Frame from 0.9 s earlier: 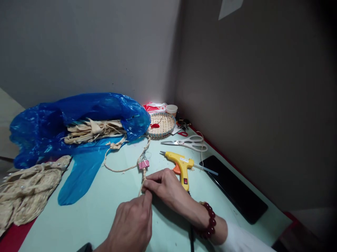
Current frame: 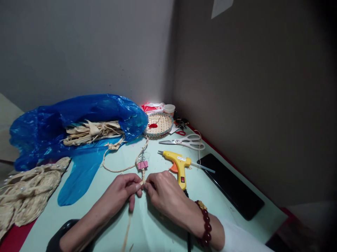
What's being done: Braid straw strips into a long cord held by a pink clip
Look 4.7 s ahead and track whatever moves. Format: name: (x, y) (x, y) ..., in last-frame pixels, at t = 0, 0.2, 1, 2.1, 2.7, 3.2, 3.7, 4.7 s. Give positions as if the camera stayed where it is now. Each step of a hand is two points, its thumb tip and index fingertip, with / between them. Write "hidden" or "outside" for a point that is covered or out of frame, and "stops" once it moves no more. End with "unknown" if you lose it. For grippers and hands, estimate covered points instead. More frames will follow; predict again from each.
left hand: (146, 183)/(142, 191) (146, 177)/(141, 189) (147, 182)/(139, 192) (142, 186)/(139, 202) (140, 198)/(147, 198) (142, 185)/(144, 189) (148, 181)/(144, 191) (145, 186)/(140, 194)
right hand: (148, 183)/(149, 195) (149, 184)/(151, 196) (141, 205)/(140, 200) (149, 186)/(155, 195) (149, 186)/(159, 191) (148, 183)/(147, 194) (150, 186)/(147, 198) (144, 196)/(140, 201)

